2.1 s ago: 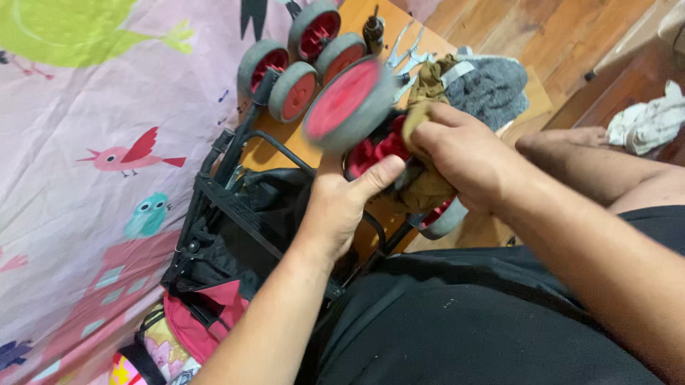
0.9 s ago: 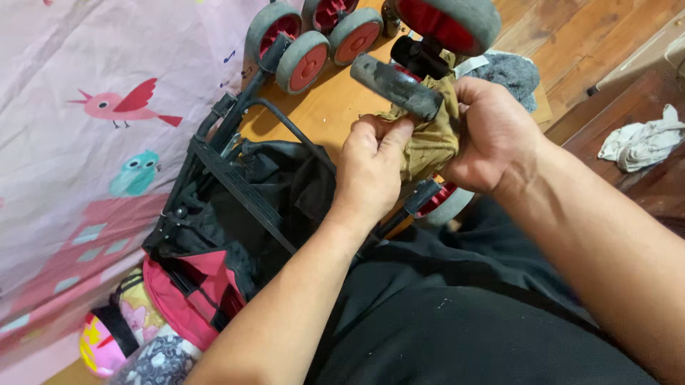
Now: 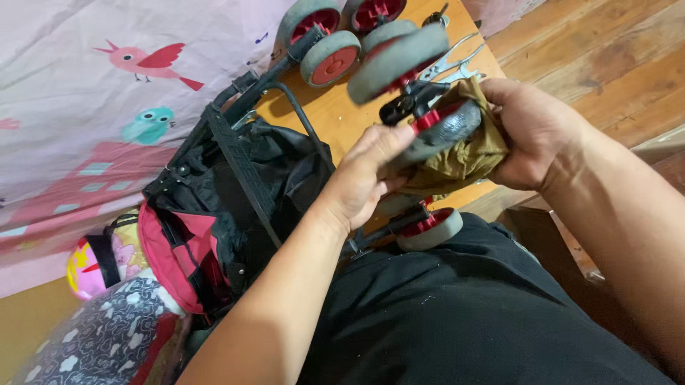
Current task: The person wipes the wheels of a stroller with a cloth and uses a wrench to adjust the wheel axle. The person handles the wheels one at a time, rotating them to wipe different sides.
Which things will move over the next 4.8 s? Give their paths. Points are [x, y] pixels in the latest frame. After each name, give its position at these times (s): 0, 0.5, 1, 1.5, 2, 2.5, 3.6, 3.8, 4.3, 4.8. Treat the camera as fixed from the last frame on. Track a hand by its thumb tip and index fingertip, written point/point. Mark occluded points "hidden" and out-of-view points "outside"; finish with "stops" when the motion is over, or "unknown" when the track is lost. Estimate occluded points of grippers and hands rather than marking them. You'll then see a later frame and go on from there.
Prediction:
detached twin stroller wheel, grey tyres and red hubs: [417, 102] [389, 149] [371, 150] [370, 138] [390, 119] [388, 111] [395, 96] [390, 96] [387, 70] [378, 81]
olive-brown cloth: [462, 150] [447, 124] [416, 149] [476, 112] [468, 136] [463, 143] stops
thin metal applicator rod: [444, 10] [444, 10] [444, 10] [444, 10] [444, 10] [444, 10] outside outside outside [532, 9]
left hand: [400, 129]/[407, 137] [417, 131]/[430, 133] [389, 122]/[427, 128] [383, 103]/[401, 141] [400, 93]/[429, 97] [394, 74]/[416, 88] [402, 61]/[423, 84] [398, 64]/[418, 81] [398, 31]/[425, 47] [398, 33]/[431, 65]
right hand: [463, 76]/[434, 99] [441, 100]/[421, 110] [403, 133]/[407, 99] [501, 43]/[458, 56] [457, 110]/[458, 107] [460, 51]/[467, 26] [472, 5]/[468, 4] outside outside [569, 20]/[562, 16]

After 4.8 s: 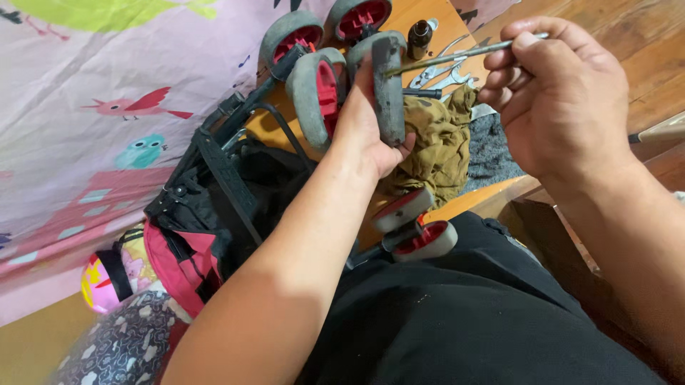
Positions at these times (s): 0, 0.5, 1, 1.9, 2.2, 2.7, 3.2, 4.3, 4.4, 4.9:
detached twin stroller wheel, grey tyres and red hubs: [351, 96] [344, 105] [358, 104] [381, 100] [377, 96] [373, 93] [368, 90] [368, 99] [370, 98] [374, 101]
thin metal applicator rod: [467, 53] [451, 62] [470, 47] [468, 30] [457, 21] [452, 10] [510, 35] [485, 14] [479, 19] [440, 32]
left hand: [367, 49]/[405, 77] [362, 58]/[399, 89] [374, 62]/[401, 97] [395, 60]/[413, 81] [390, 59]/[407, 71] [387, 55]/[400, 67] [379, 50]/[407, 76] [368, 60]/[398, 90] stops
right hand: [527, 42]/[521, 37] [514, 46]/[505, 43] [524, 46]/[522, 41] [483, 24]/[477, 21] [463, 19]/[462, 12] [463, 9]/outside [553, 26]/[543, 18] [511, 5]/[502, 1] [501, 6]/[493, 5] [457, 17]/[455, 14]

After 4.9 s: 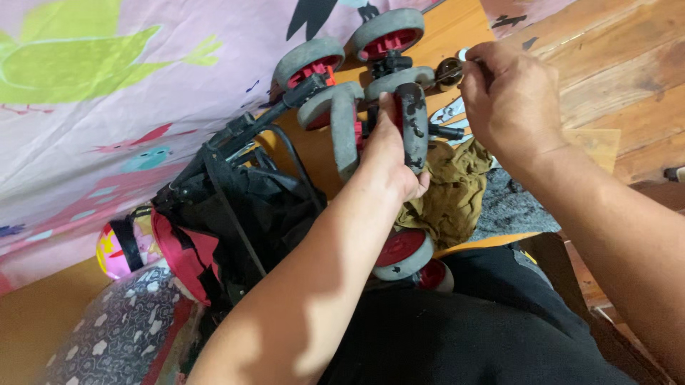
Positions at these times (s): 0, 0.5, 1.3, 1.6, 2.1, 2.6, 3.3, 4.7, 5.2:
detached twin stroller wheel, grey tyres and red hubs: [379, 129] [375, 126] [373, 130] [363, 142] [320, 191] [316, 180] [323, 192] [329, 170] [327, 189]
olive-brown cloth: [454, 192] [454, 192] [454, 192] [454, 192] [421, 204] [417, 196] [390, 182] [352, 198] [392, 182]
thin metal applicator rod: [458, 71] [455, 63] [447, 51] [437, 53] [437, 53] [437, 53] hidden hidden hidden
left hand: [380, 89]/[412, 120] [376, 87]/[410, 111] [373, 93]/[409, 113] [370, 96]/[407, 132] [326, 160]/[375, 179] [332, 156]/[364, 191] [332, 177]/[367, 188] [353, 154]/[367, 194] [351, 180]/[372, 213]
right hand: [474, 65]/[474, 59] [476, 52]/[472, 48] [449, 53]/[447, 45] [479, 83]/[477, 64] [384, 209]/[395, 184] [387, 211]/[394, 192] [368, 197]/[368, 176] [326, 227]/[323, 211] [378, 199]/[378, 184]

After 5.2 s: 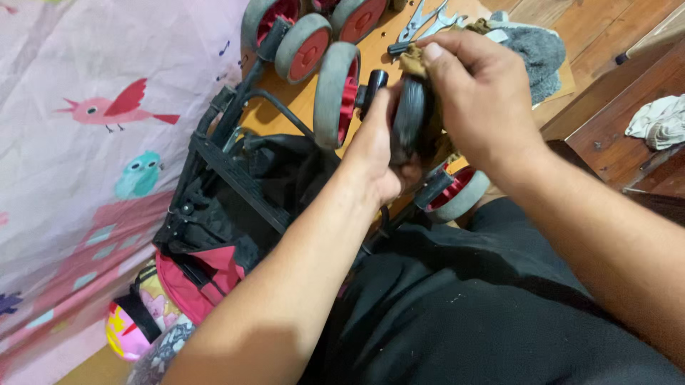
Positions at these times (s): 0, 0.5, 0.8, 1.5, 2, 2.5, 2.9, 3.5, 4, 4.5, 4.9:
detached twin stroller wheel, grey tyres and red hubs: [371, 103] [381, 113] [376, 114] [373, 108] [377, 109] [374, 127] [374, 115] [398, 112] [387, 109] [391, 105] [386, 109]
olive-brown cloth: [426, 91] [438, 86] [431, 101] [416, 101] [440, 123] [415, 117] [405, 117] [444, 106] [419, 106] [431, 100] [444, 105]
left hand: [396, 75]/[431, 105] [406, 96]/[436, 109] [403, 105]/[425, 117] [411, 125]/[411, 108] [407, 143]/[413, 111] [421, 132]/[425, 123] [424, 137]/[432, 127] [433, 146]/[428, 127] [426, 137]/[419, 124] [416, 129]/[419, 124] [402, 127]/[418, 124]
right hand: [441, 65]/[431, 58] [432, 53]/[421, 48] [431, 74]/[420, 74] [421, 77]/[411, 71] [443, 67]/[426, 92] [419, 90]/[409, 79] [414, 91]/[401, 84] [438, 81]/[432, 83] [421, 96]/[427, 83] [437, 82]/[430, 82] [443, 74]/[425, 75]

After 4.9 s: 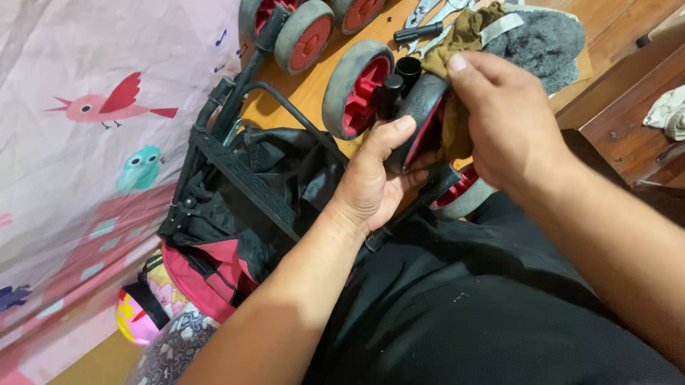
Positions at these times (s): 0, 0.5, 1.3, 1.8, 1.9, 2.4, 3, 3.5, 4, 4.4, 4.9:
olive-brown cloth: [452, 96] [460, 98] [441, 71] [425, 70] [428, 65] [436, 65] [433, 80] [458, 80] [445, 80] [432, 71] [449, 69]
left hand: [406, 122]/[423, 118] [410, 137]/[427, 110] [421, 115]/[426, 113] [421, 105]/[419, 99] [422, 107]/[420, 101] [418, 92]/[417, 93] [433, 92]/[423, 86] [422, 123]/[441, 107] [407, 116]/[414, 107] [413, 116]/[420, 106] [406, 102]/[419, 101]
right hand: [451, 64]/[431, 65] [468, 50]/[443, 67] [440, 65]/[435, 64] [456, 51]/[440, 51] [458, 43]/[442, 51] [451, 56]/[445, 43] [439, 67]/[432, 62] [463, 47]/[442, 54] [440, 50]/[423, 52] [447, 57]/[433, 63] [454, 51]/[443, 59]

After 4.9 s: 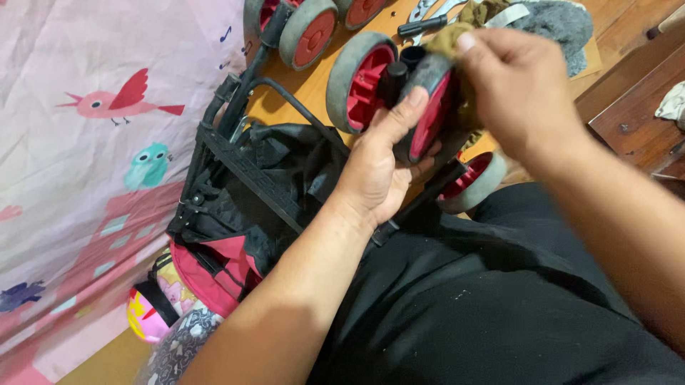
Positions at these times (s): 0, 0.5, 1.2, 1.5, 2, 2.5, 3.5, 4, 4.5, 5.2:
detached twin stroller wheel, grey tyres and red hubs: [394, 94] [394, 85] [386, 76] [396, 53] [397, 52] [385, 63] [376, 107] [373, 99] [385, 98] [389, 89]
olive-brown cloth: [455, 62] [465, 72] [457, 88] [464, 83] [463, 85] [463, 40] [438, 80] [433, 71] [458, 92] [450, 52]
left hand: [411, 96]/[424, 95] [416, 84]/[430, 81] [410, 54]/[409, 80] [421, 20]/[419, 55] [423, 18]/[421, 51] [416, 52]/[428, 68] [412, 129]/[409, 108] [419, 125]/[411, 92] [445, 140]/[423, 90] [443, 139]/[426, 89]
right hand: [460, 44]/[449, 52] [464, 48]/[453, 47] [450, 27]/[450, 21] outside [427, 13]/[424, 14] [481, 8]/[476, 5] [448, 86]/[441, 65] [436, 69]/[422, 55] [452, 62]/[438, 54] [452, 38]/[435, 39]

